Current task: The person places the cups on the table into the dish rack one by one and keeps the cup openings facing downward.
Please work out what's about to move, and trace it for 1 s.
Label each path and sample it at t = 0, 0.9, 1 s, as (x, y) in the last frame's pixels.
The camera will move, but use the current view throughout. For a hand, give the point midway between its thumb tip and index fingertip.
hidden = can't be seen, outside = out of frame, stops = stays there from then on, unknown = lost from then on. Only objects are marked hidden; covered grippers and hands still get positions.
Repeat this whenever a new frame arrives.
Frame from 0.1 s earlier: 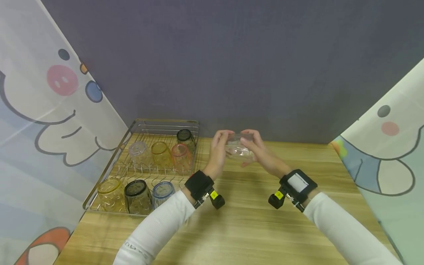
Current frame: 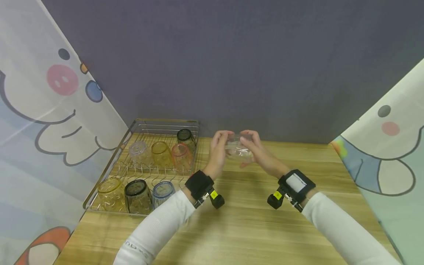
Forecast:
clear glass cup: (239, 148) (208, 137) hidden
left hand: (230, 133) (196, 123) unknown
right hand: (242, 136) (284, 122) unknown

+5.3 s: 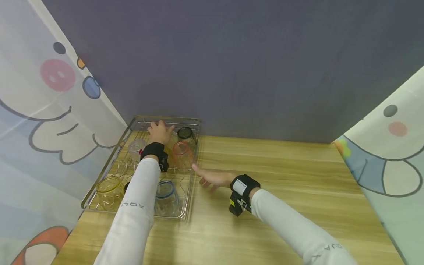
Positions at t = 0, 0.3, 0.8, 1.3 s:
right hand: (191, 170) (194, 166) (202, 161) unknown

